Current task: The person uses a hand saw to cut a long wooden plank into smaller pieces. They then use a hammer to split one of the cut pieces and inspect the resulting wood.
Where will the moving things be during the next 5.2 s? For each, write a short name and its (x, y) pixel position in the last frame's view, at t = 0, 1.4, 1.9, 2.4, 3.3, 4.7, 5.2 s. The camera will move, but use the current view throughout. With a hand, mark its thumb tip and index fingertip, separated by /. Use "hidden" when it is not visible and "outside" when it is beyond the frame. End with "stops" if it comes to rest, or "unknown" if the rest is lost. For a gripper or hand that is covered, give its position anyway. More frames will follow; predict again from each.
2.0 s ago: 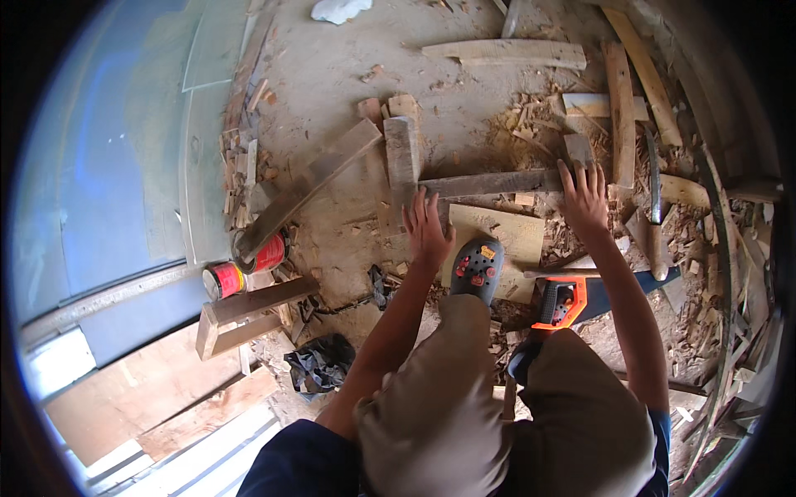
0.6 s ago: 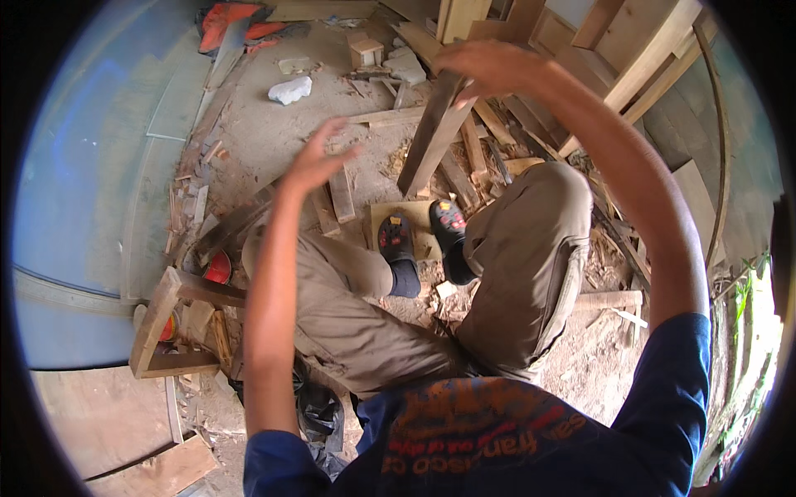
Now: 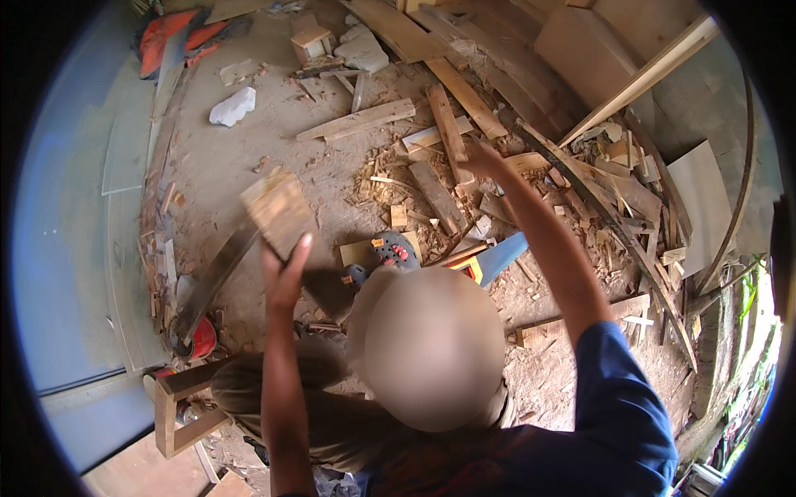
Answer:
thick wooden post with pale cut end: (298, 242) (215, 373) (249, 364) (258, 350) (257, 331) (279, 311) (281, 310)
reddish-brown wooden beam: (449, 132) (327, 194) (309, 283) (321, 288) (295, 278) (304, 276) (301, 281)
left hand: (308, 234)/(291, 215) (233, 367)/(200, 355) (252, 355)/(233, 349) (276, 355)/(245, 341) (272, 336)/(239, 315) (272, 316)/(268, 300) (271, 315)/(264, 299)
right hand: (458, 169)/(467, 151) (272, 185)/(298, 125) (281, 322)/(274, 282) (296, 330)/(291, 290) (270, 338)/(265, 286) (291, 275)/(289, 287) (282, 280)/(293, 302)

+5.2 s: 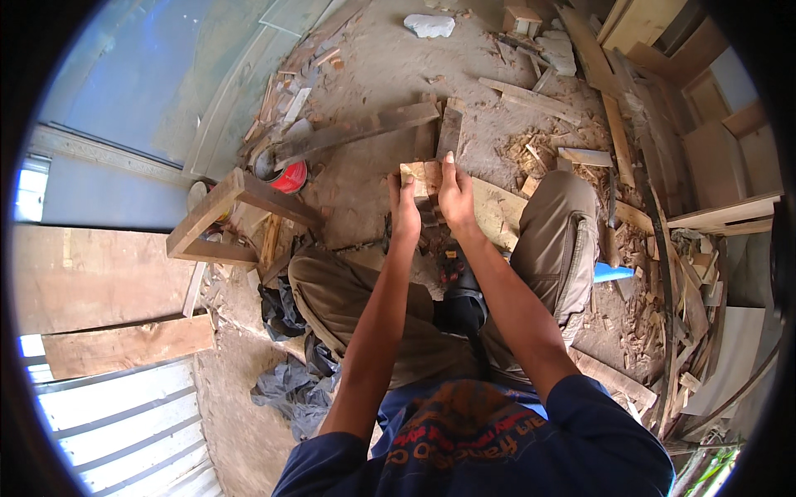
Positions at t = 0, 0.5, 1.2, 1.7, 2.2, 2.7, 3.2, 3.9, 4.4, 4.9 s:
thick wooden post with pale cut end: (414, 181) (409, 180) (413, 193) (404, 197) (421, 193) (421, 194) (419, 195) (423, 198) (405, 221) (384, 229)
reddish-brown wooden beam: (433, 178) (428, 176) (434, 189) (424, 191) (441, 186) (441, 186) (439, 189) (444, 194) (496, 143) (487, 184)
left hand: (407, 178)/(402, 166) (404, 178)/(398, 168) (409, 191)/(401, 176) (403, 196)/(402, 181) (419, 192)/(415, 178) (416, 188)/(416, 177) (386, 180)/(415, 175) (395, 184)/(418, 177) (373, 211)/(396, 202) (337, 232)/(365, 221)
right hand: (447, 154)/(436, 179) (445, 156)/(431, 176) (449, 169)/(435, 190) (419, 187)/(421, 178) (447, 179)/(436, 176) (453, 177)/(437, 176) (459, 180)/(430, 174) (471, 175)/(441, 175) (537, 105)/(507, 111) (436, 200)/(441, 191)

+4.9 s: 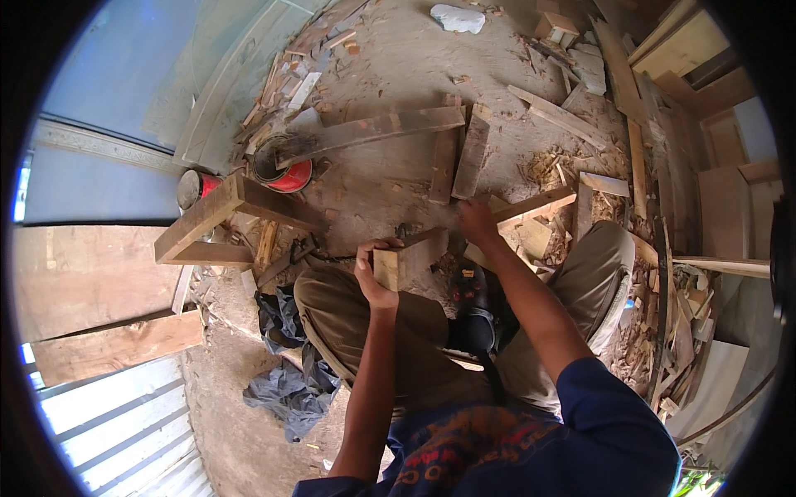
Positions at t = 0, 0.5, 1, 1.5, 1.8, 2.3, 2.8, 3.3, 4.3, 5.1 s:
thick wooden post with pale cut end: (408, 258) (416, 259) (420, 252) (432, 241) (428, 229) (425, 242) (437, 244) (445, 235) (442, 242) (434, 241)
weathered brown wooden beam: (445, 152) (447, 142) (455, 151) (509, 213) (512, 231) (504, 263) (527, 247) (537, 236) (549, 247) (545, 247)
left hand: (356, 259)/(386, 246) (374, 266)/(398, 253) (384, 246)/(406, 235) (397, 222)/(420, 211) (374, 215)/(392, 181) (377, 213)/(393, 190) (392, 211)/(403, 184) (396, 204)/(411, 170) (379, 221)/(391, 191) (368, 218)/(378, 188)
right hand: (454, 215)/(459, 205) (427, 191)/(445, 168) (451, 173)/(456, 170) (567, 229)/(525, 220) (613, 264)/(564, 260) (614, 239)/(565, 262) (643, 240)/(601, 218) (637, 240)/(613, 218) (644, 249)/(598, 214) (598, 239)/(585, 219)

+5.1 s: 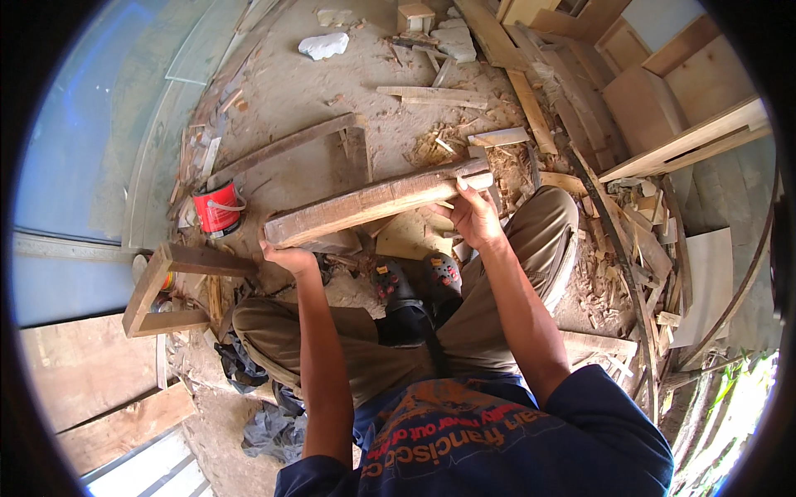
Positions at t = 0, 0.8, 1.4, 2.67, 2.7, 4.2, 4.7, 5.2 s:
weathered brown wooden beam: (377, 204) (382, 212) (386, 209) (404, 205) (410, 203) (429, 200) (398, 182) (387, 204)
left hand: (262, 242)/(267, 216) (277, 248)/(288, 219) (280, 244)/(294, 216) (268, 246)/(287, 215) (268, 245)/(290, 214) (279, 226)/(301, 211) (283, 224)/(307, 207) (276, 242)/(297, 205)
right hand: (463, 181)/(450, 169) (465, 184)/(455, 165) (480, 196)/(467, 163) (513, 168)/(484, 158) (523, 168)/(495, 157) (457, 183)/(475, 164) (518, 163)/(504, 144) (497, 173)/(482, 158)

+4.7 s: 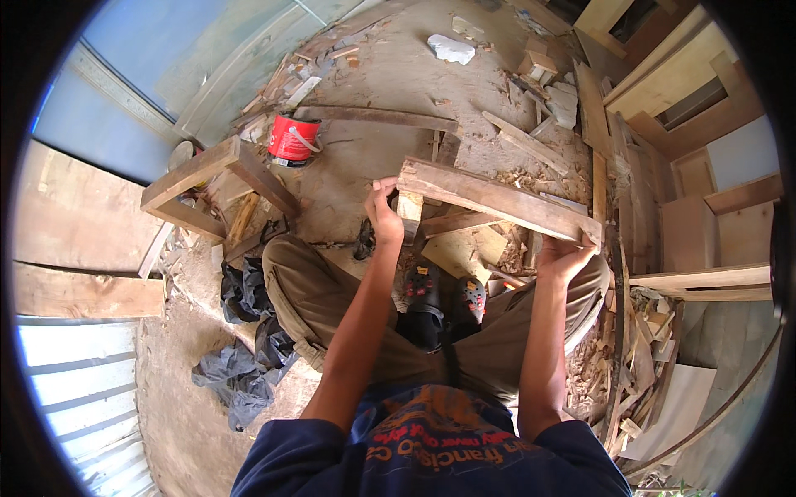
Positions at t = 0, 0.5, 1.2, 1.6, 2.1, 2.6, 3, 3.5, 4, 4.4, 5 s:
thick wooden post with pale cut end: (409, 211) (406, 228) (417, 229) (418, 229) (422, 237) (389, 212) (393, 222) (402, 220) (417, 221) (393, 217) (411, 222)
reddish-brown wooden beam: (463, 221) (463, 221) (463, 221) (463, 221) (463, 221) (463, 221) (475, 219) (485, 217) (488, 220) (475, 232) (472, 230)
weathered brown wooden beam: (500, 201) (500, 208) (545, 215) (540, 212) (519, 219) (538, 200) (494, 212) (495, 195) stops
left hand: (373, 183)/(398, 181) (362, 195)/(391, 174) (374, 195)/(385, 178) (385, 195)/(396, 176) (407, 202)/(415, 184) (343, 187)/(373, 179) (354, 199)/(380, 198) (363, 194)/(386, 195) (392, 198)/(404, 200) (367, 192)/(378, 194) (398, 204)/(402, 203)
right hand: (591, 234)/(584, 214) (568, 234)/(559, 216) (561, 235)/(552, 218) (565, 229)/(548, 212) (537, 224)/(523, 211) (553, 200)/(539, 195) (505, 194)/(493, 211) (462, 214)/(478, 208) (460, 214)/(479, 210) (459, 224)/(487, 221) (473, 216)/(502, 232)

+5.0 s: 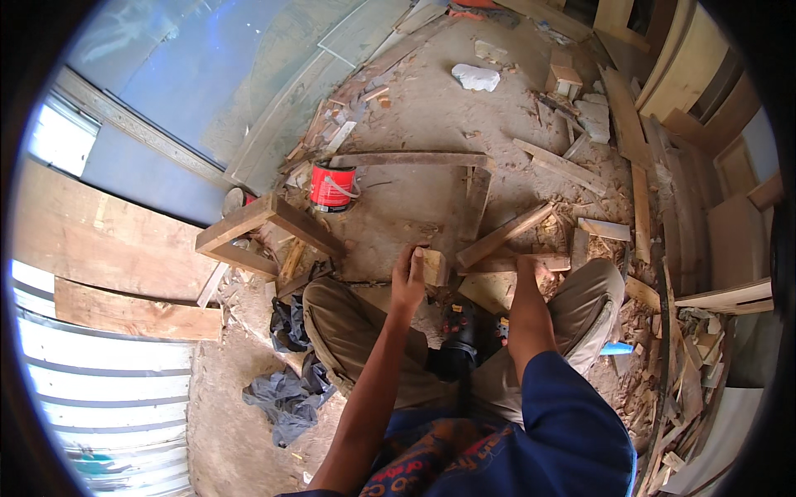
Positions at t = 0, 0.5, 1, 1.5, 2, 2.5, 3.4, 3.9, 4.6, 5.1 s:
thick wooden post with pale cut end: (433, 266) (431, 269) (440, 258) (410, 258) (429, 256) (424, 253) (414, 255) (419, 270) (426, 268) (430, 262)
reddish-brown wooden beam: (514, 262) (521, 263) (536, 223) (436, 252) (448, 261) (440, 258) (431, 249) (459, 264) (469, 263) (446, 259)
left hand: (417, 250)/(425, 247) (413, 250)/(424, 250) (413, 238)/(424, 236) (390, 235)/(400, 233) (418, 235)/(428, 235) (412, 233)/(421, 233) (392, 233)/(413, 228) (369, 239)/(407, 221) (396, 254)/(411, 227) (446, 255)/(427, 227)
right hand: (513, 248)/(543, 262) (522, 251)/(544, 271) (515, 224)/(542, 206) (434, 277)/(438, 245) (437, 279)/(451, 242) (427, 276)/(438, 239) (432, 279)/(465, 221) (444, 270)/(433, 228) (452, 266)/(437, 225) (453, 270)/(439, 218)

